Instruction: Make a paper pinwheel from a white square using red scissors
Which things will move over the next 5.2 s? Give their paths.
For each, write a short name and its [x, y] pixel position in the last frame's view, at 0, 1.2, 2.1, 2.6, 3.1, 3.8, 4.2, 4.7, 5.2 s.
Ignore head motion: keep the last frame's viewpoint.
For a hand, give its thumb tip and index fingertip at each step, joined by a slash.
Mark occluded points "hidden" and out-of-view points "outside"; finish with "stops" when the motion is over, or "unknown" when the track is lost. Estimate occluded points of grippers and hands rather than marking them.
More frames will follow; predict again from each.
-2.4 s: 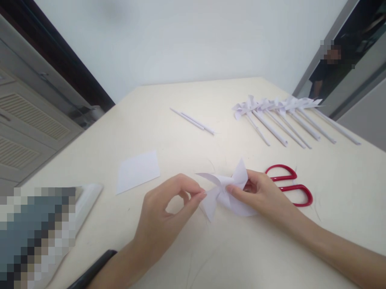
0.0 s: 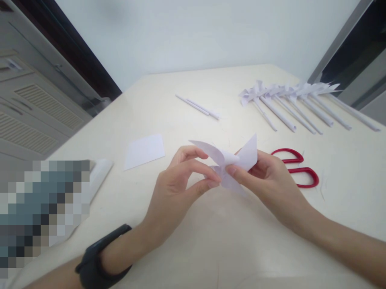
white paper pinwheel head: [228, 163] [221, 174] [286, 190] [288, 135] [286, 129] [299, 128] [312, 123] [312, 125] [281, 134]
left hand: [217, 180]/[218, 186] [215, 182]/[201, 184] [290, 204]/[269, 199] unknown
right hand: [230, 168]/[225, 169] [222, 180]/[218, 180] [286, 201]/[273, 193] [303, 136]/[289, 147] [299, 130]/[286, 141] [308, 126]/[288, 130] [322, 124]/[297, 128] [321, 123]/[302, 129] [290, 130]/[282, 140]

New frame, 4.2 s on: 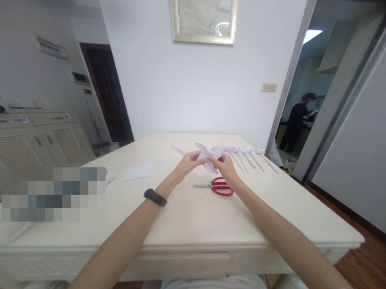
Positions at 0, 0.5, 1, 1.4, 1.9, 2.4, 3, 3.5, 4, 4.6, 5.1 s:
white paper pinwheel head: [209, 157] [208, 158] [205, 163] [205, 167] [201, 169] [202, 162] [204, 164] [205, 162] [203, 166] [203, 167] [204, 163]
left hand: [209, 160]/[211, 157] [206, 157]/[208, 161] [203, 161]/[205, 166] [203, 166]/[206, 164] [201, 167]/[202, 166] [201, 161]/[202, 162] [202, 162]/[205, 163] [203, 162]/[204, 164] stops
right hand: [210, 157]/[210, 161] [209, 157]/[210, 161] [206, 161]/[208, 167] [206, 165]/[207, 170] [202, 167]/[202, 171] [202, 160]/[204, 165] [205, 161]/[205, 165] [208, 159]/[207, 163] [204, 162]/[203, 168] [205, 164]/[206, 169] [207, 161]/[206, 166]

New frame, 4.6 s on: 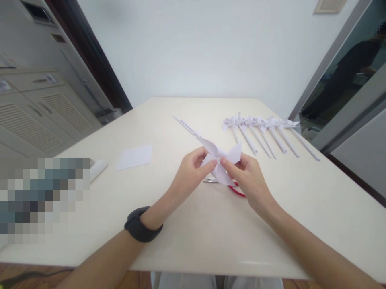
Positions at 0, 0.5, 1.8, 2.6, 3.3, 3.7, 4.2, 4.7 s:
white paper pinwheel head: [220, 161] [222, 158] [222, 159] [220, 160] [183, 134] [184, 135] [187, 138] [192, 141]
left hand: [217, 160]/[220, 158] [220, 158]/[219, 160] [220, 158]/[222, 157] [218, 159]/[219, 160] [178, 137]/[178, 140] [182, 136]/[185, 137] [184, 137]/[188, 138] [188, 142]/[191, 142]
right hand: [224, 158]/[223, 165] [227, 156]/[225, 161] [227, 157]/[224, 158] [227, 155]/[227, 163] [215, 140]/[210, 140] [198, 137]/[200, 133] [199, 139]/[202, 135] [203, 144]/[204, 138]

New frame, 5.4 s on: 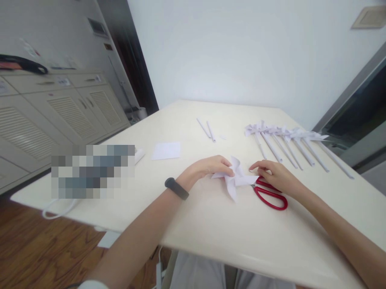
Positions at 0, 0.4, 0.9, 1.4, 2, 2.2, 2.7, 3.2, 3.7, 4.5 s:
white paper pinwheel head: [234, 177] [234, 180] [236, 183] [234, 187] [239, 193] [237, 193] [235, 193] stops
left hand: [234, 176]/[225, 174] [234, 179]/[226, 175] [235, 183]/[227, 182] [234, 186]/[229, 186] [235, 191]/[231, 190] [234, 191]/[229, 189] [233, 191]/[230, 192] [233, 191]/[234, 193] stops
right hand: [261, 169]/[251, 171] [259, 170]/[248, 170] [259, 171]/[248, 171] [252, 170]/[249, 172] [253, 172]/[249, 176] [256, 178]/[251, 181] [258, 173]/[256, 176] [248, 184]/[241, 184] [245, 190]/[238, 189] [245, 189]/[237, 192]

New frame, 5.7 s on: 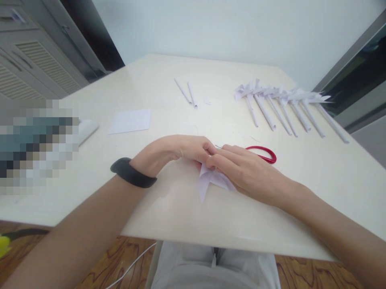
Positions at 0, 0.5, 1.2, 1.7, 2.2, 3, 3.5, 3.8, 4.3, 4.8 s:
right hand: [222, 168]/[209, 170] [224, 166]/[210, 170] [220, 167]/[214, 174] [216, 174]/[218, 173] [219, 165]/[218, 167] [224, 162]/[219, 166] [216, 169]/[211, 173] [219, 163]/[214, 167] [225, 160]/[221, 163] [228, 159]/[220, 164]

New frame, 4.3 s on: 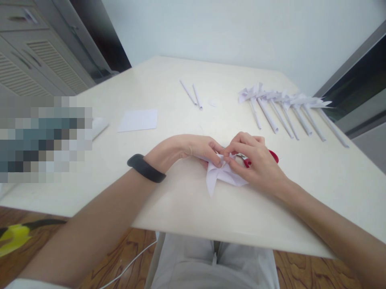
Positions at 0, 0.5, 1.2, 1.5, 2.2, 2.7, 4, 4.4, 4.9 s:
white paper pinwheel head: [221, 169] [221, 169] [220, 164] [226, 150] [231, 143] [237, 139] stops
left hand: [220, 166]/[225, 169] [219, 166]/[224, 169] [221, 163]/[225, 166] [231, 139]/[225, 147] [228, 151]/[231, 149] [237, 148]/[237, 151] [247, 144]/[248, 140] [243, 141]/[243, 140] [242, 141]/[238, 140]
right hand: [230, 159]/[226, 163] [233, 159]/[226, 163] [230, 157]/[226, 160] [241, 149]/[236, 152] [242, 144]/[239, 145] [248, 141]/[245, 143] [249, 140]/[243, 146] [248, 139]/[244, 145] [249, 139]/[246, 148]

